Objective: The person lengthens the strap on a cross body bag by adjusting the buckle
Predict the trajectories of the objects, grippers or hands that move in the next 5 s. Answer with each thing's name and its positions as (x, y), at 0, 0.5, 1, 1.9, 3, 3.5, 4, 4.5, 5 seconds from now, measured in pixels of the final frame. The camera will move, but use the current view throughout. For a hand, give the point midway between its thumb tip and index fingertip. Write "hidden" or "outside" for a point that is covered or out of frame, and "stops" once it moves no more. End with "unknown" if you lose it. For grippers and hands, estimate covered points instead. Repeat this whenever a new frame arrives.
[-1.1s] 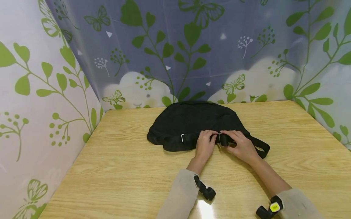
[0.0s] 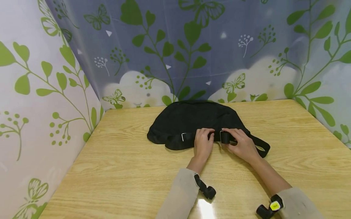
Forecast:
left hand: (213, 131) (216, 132) (215, 134) (221, 137) (221, 137) (222, 138) (220, 136) (216, 133) (221, 135)
right hand: (222, 136) (221, 137) (222, 136) (223, 136) (227, 133) (224, 134) (227, 135) (232, 133) (229, 132)

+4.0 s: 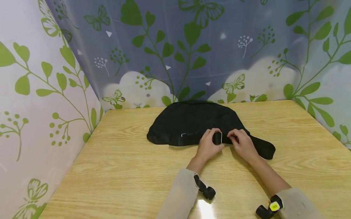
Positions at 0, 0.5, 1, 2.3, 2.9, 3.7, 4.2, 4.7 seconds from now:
left hand: (220, 136) (216, 134) (221, 135) (217, 135) (217, 131) (218, 134) (215, 133) (213, 132)

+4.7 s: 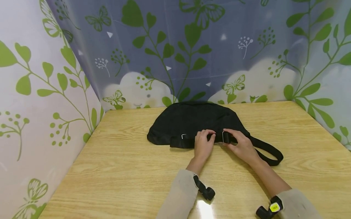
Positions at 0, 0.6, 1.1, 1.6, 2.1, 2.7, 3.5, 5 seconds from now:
left hand: (213, 133) (216, 132) (216, 133) (216, 134) (219, 139) stops

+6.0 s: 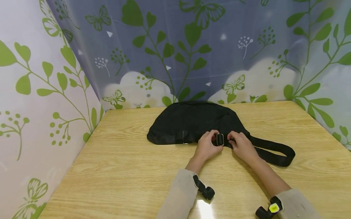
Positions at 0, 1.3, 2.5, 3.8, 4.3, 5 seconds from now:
left hand: (218, 138) (215, 164) (158, 133) (159, 131) (185, 149) (227, 200)
right hand: (226, 139) (214, 162) (208, 181) (209, 184) (233, 138) (240, 130)

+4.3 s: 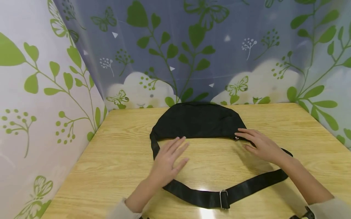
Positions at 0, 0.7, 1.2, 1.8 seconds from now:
left hand: (189, 149) (230, 201) (200, 154) (168, 137)
right hand: (236, 139) (243, 131) stops

